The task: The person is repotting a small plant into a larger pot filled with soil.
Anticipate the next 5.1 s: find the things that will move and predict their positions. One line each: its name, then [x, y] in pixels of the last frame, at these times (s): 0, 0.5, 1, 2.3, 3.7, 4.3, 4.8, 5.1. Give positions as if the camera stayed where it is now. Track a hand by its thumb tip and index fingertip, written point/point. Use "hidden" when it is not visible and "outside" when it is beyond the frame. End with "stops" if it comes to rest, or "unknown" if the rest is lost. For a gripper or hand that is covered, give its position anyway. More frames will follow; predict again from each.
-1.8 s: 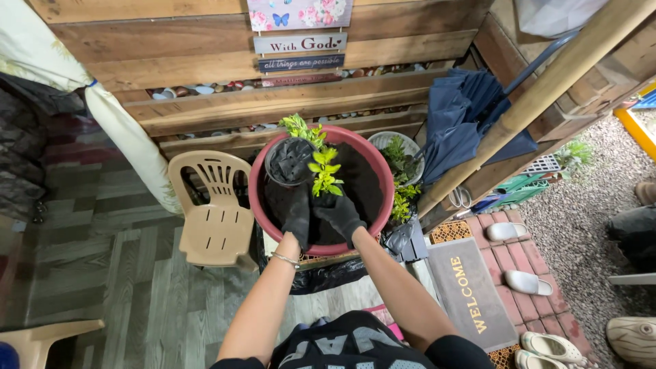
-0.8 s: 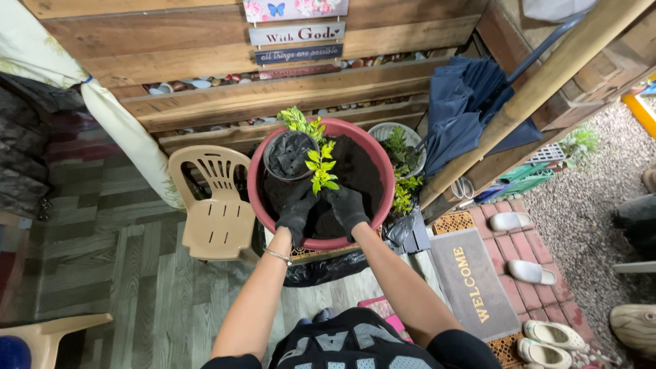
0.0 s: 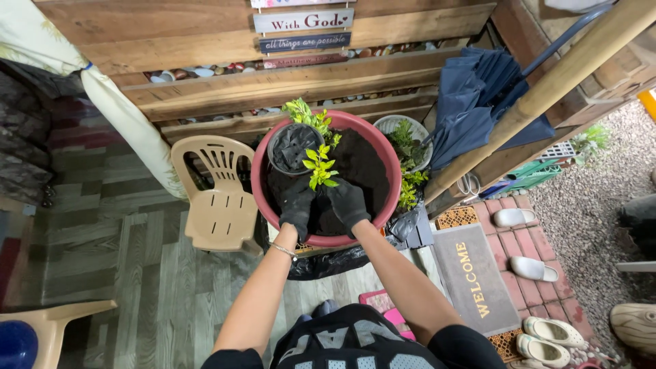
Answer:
left hand: [314, 189]/[316, 179] [317, 187]/[313, 170] [315, 185]/[315, 176] [304, 177]/[312, 165] [329, 194]/[319, 171] [327, 196]/[322, 171] stops
right hand: [328, 186]/[326, 181] [328, 188]/[326, 178] [329, 186]/[328, 179] [330, 195]/[333, 181] [325, 203]/[325, 188] stops

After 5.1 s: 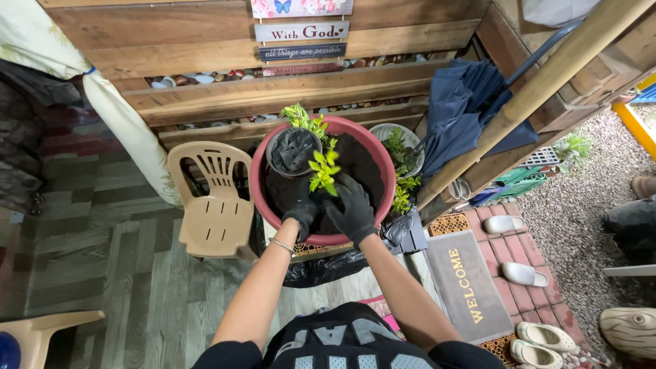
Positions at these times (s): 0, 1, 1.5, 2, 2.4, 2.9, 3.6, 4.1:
small yellow-green plant in black nursery bag: [324, 182] [326, 180] [326, 180] [320, 169] [333, 171] [342, 172] [351, 160] [349, 163]
left hand: [323, 203]/[315, 174] [329, 204]/[319, 176] [333, 199]/[323, 178] [332, 199]/[319, 172] [311, 176]/[320, 169] [303, 173]/[327, 172] [298, 184]/[327, 180] [307, 180]/[331, 180]
right hand: [325, 207]/[333, 184] [331, 203]/[329, 189] [336, 200]/[336, 189] [333, 210]/[335, 170] [327, 200]/[348, 166] [326, 205]/[340, 176] [330, 190]/[339, 165] [332, 194]/[341, 166]

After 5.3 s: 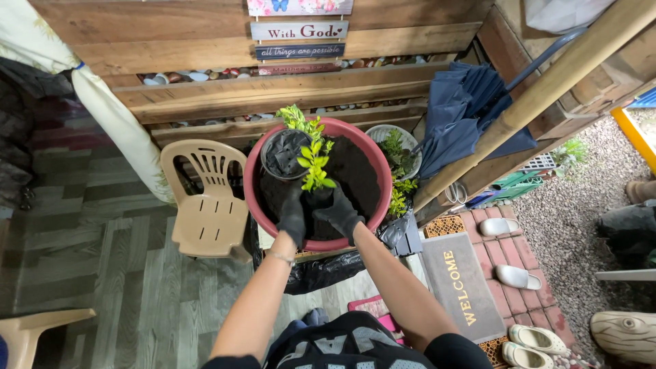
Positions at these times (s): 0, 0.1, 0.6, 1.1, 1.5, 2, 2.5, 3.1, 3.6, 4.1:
small yellow-green plant in black nursery bag: [318, 180] [320, 180] [324, 182] [323, 186] [325, 189] [327, 192] [328, 193] [329, 204] stops
left hand: [302, 186]/[309, 179] [312, 196]/[310, 176] [326, 195]/[321, 177] [322, 196]/[321, 180] [315, 195]/[319, 185] [322, 198]/[323, 183] [317, 197]/[319, 187] [323, 198]/[323, 186] [322, 196]/[326, 190] [317, 204]/[316, 197]
right hand: [314, 213]/[325, 179] [314, 212]/[324, 180] [317, 213]/[321, 187] [323, 207]/[326, 181] [336, 195]/[329, 185] [332, 198]/[331, 187] [333, 200]/[334, 187] [326, 205]/[327, 190] [332, 203]/[330, 192] [328, 205]/[326, 196]

